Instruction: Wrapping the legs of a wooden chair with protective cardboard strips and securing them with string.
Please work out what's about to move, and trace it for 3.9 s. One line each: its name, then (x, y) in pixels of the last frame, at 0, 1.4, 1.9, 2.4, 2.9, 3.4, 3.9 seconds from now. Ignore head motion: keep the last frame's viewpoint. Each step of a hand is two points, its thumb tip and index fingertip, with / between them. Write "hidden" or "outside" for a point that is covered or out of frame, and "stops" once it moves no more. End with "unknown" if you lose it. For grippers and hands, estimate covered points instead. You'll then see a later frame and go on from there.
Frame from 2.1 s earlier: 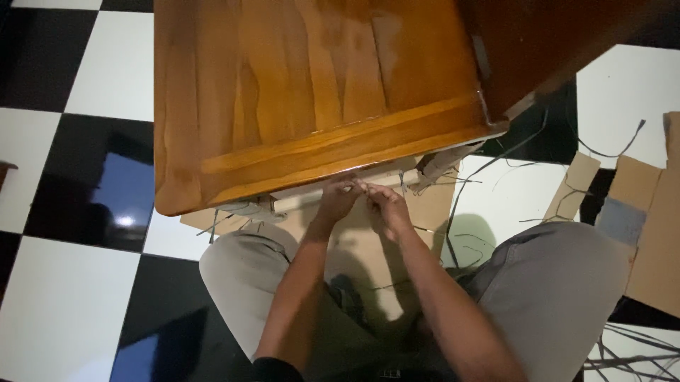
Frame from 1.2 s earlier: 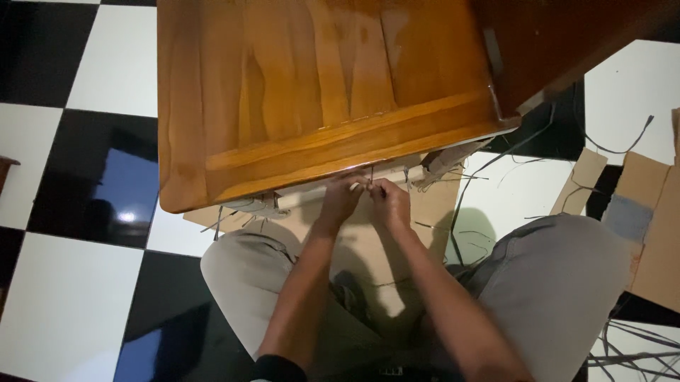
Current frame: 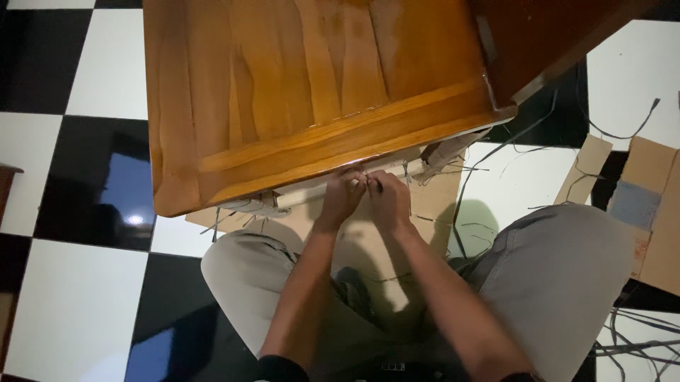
short dark string: (368, 180) (366, 178) (366, 181) (367, 184) (348, 179) stops
left hand: (364, 181)/(365, 183) (367, 179)/(365, 180) (358, 177)/(358, 178) (359, 174)/(359, 176) (389, 185)/(391, 178) (425, 239)/(423, 238) (419, 238)/(418, 237)
right hand: (371, 178)/(369, 182) (371, 185)/(368, 189) (371, 191)/(371, 196) (375, 206)/(375, 208) (396, 231)/(396, 233) (431, 238)/(430, 239) (530, 240)/(529, 245)

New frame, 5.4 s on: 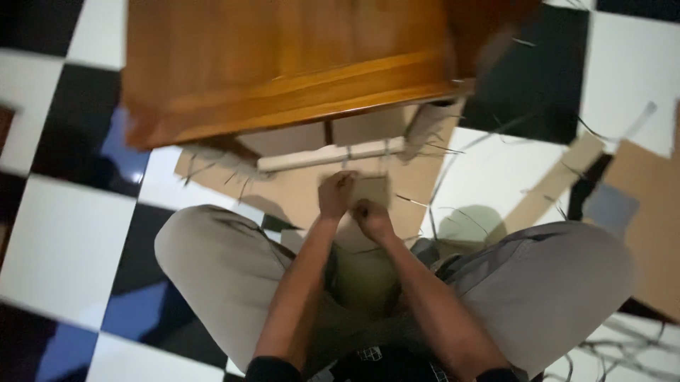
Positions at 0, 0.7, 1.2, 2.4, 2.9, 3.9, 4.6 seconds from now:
short dark string: (355, 186) (314, 189) (326, 191) (330, 178) (326, 174) (328, 150) (328, 148)
left hand: (355, 177)/(354, 176) (304, 182)/(307, 184) (316, 182)/(314, 177) (317, 153)/(320, 154) (316, 143)/(315, 158) (321, 150)/(322, 146) (313, 144)/(314, 150)
right hand: (356, 210)/(355, 208) (323, 191)/(326, 196) (342, 207)/(342, 207) (340, 186)/(331, 187) (326, 173)/(330, 174) (334, 146)/(333, 138) (343, 136)/(348, 140)

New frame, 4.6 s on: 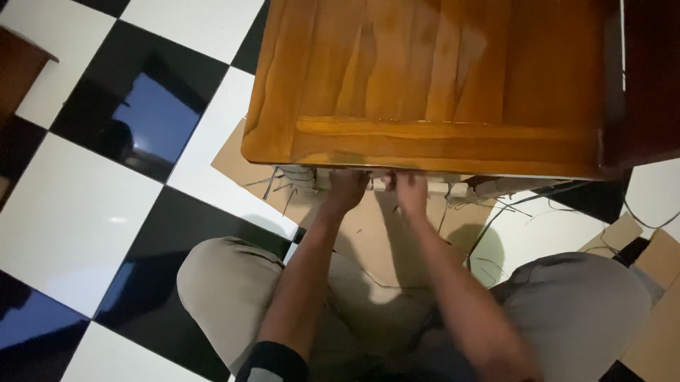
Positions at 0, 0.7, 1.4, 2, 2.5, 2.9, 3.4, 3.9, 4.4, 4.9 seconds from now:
left hand: (364, 174)/(364, 180) (375, 186)/(367, 180) (372, 178)/(371, 174) (377, 184)/(374, 184) (375, 184)/(376, 183) (374, 180)/(378, 179) (377, 181)/(374, 181) (369, 173)/(370, 171) (369, 172)/(367, 178) (375, 178)/(369, 185)
right hand: (394, 172)/(397, 176) (373, 200)/(368, 199) (379, 201)/(382, 200) (380, 194)/(377, 193) (386, 189)/(391, 185) (384, 192)/(379, 192) (386, 188)/(385, 187) (384, 199)/(379, 197) (384, 200)/(386, 194) (381, 189)/(376, 186)

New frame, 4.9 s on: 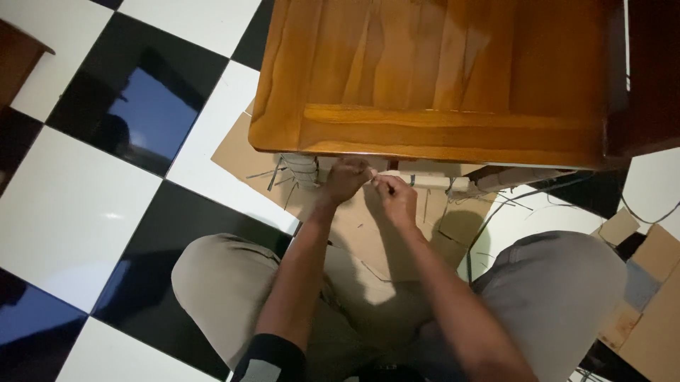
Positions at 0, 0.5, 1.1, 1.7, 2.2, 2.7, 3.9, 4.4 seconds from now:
left hand: (373, 171)/(367, 177) (369, 175)/(372, 173) (369, 174)/(371, 176) (369, 173)/(372, 173) (368, 171)/(370, 170) (371, 173)/(374, 169) (357, 166)/(361, 166) (418, 217)/(419, 204)
right hand: (378, 183)/(374, 179) (377, 178)/(377, 176) (381, 177)/(382, 174) (379, 180)/(378, 177) (378, 179)/(374, 178) (378, 178)/(374, 175) (376, 237)/(374, 235) (399, 247)/(398, 248)

